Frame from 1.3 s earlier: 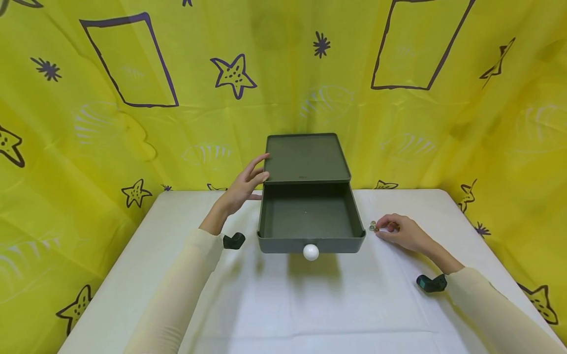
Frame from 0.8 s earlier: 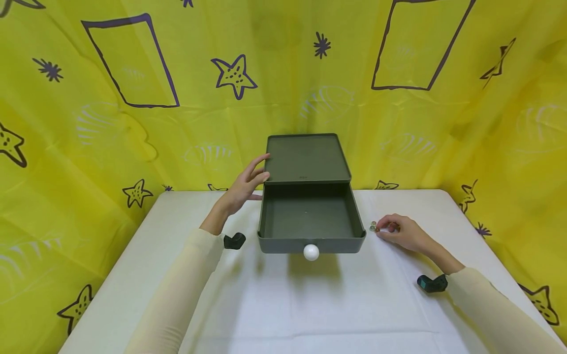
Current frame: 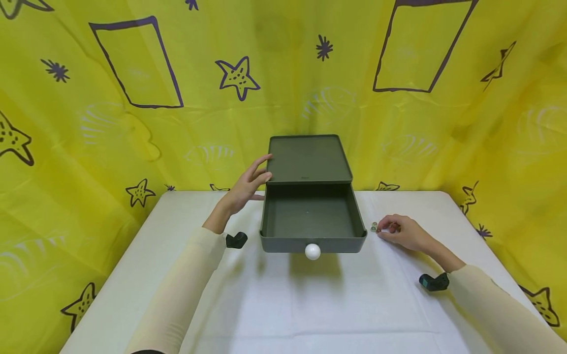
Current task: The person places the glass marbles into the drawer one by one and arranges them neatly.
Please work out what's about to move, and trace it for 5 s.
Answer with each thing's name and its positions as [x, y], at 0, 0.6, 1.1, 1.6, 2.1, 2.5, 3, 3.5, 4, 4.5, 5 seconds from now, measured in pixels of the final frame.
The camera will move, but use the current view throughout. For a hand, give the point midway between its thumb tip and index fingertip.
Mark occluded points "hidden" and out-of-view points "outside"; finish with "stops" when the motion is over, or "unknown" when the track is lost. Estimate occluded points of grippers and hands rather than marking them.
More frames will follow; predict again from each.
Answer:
reddish glass marble: [378, 230] [380, 230] [388, 220] [396, 201] [402, 174] [406, 161] [397, 158] [365, 159] [333, 162] [305, 173] [290, 183]
right hand: [384, 234] [386, 233] [394, 224] [402, 206] [410, 180] [414, 167] [405, 163] [373, 162] [341, 166] [311, 177] [296, 187]

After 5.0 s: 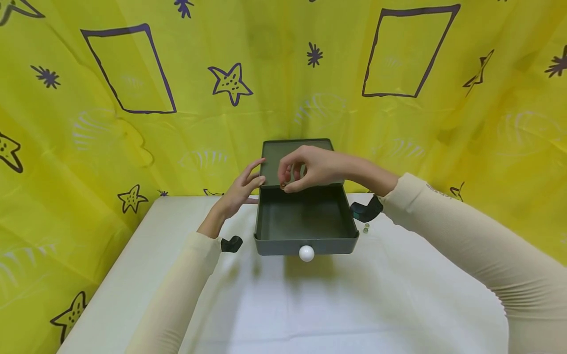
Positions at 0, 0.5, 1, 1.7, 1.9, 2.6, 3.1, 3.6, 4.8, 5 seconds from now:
reddish glass marble: [283, 186] [281, 189] [282, 223] hidden hidden hidden hidden hidden hidden hidden
right hand: [289, 189] [288, 192] [286, 191] [298, 189] [305, 187] [337, 176] [354, 173] [370, 181] [372, 216] [370, 219]

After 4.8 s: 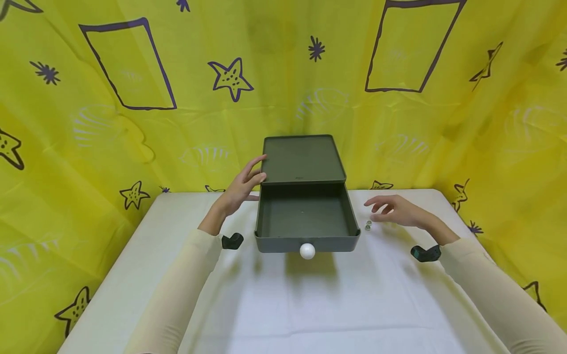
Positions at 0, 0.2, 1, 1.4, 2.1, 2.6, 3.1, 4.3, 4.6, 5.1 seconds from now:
pale green glass marble: [369, 223] [369, 223] [369, 222] [369, 222] [371, 223] [371, 221] [380, 207] [389, 149] [384, 144] [373, 144]
right hand: [374, 213] [373, 217] [375, 224] [375, 225] [375, 225] [376, 223] [385, 209] [396, 154] [390, 149] [378, 148]

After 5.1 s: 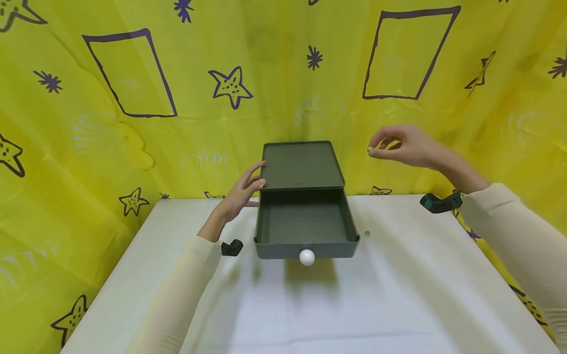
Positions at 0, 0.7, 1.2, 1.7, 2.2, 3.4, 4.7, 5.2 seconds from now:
pale green glass marble: [370, 149] [344, 154] [322, 164] [301, 176] [287, 186] [286, 241] hidden hidden
right hand: [376, 153] [350, 157] [330, 167] [306, 180] [292, 190] [293, 189] [350, 174] [365, 181]

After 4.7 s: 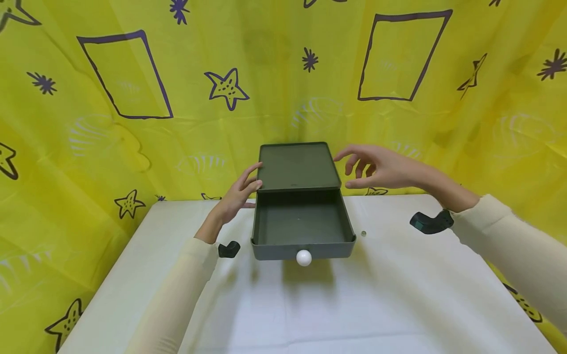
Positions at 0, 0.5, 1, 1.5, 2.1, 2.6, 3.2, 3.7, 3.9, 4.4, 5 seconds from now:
right hand: [345, 175] [361, 182] [363, 190] [366, 208] [367, 221] [366, 231] stops

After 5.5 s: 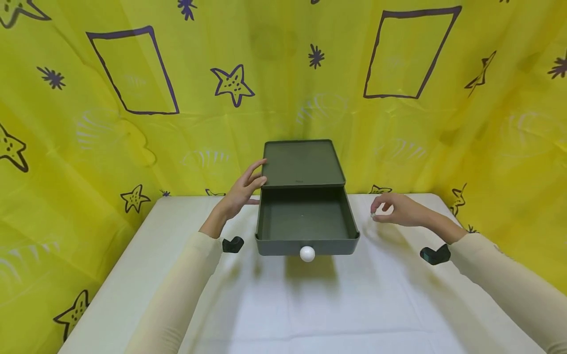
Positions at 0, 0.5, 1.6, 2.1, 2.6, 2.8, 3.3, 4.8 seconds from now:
green glass marble: [373, 215] [379, 191] [369, 157] [349, 158] [325, 166] [316, 169] [295, 178] [284, 192]
right hand: [377, 217] [384, 196] [375, 160] [356, 162] [332, 169] [323, 173] [301, 182] [290, 191]

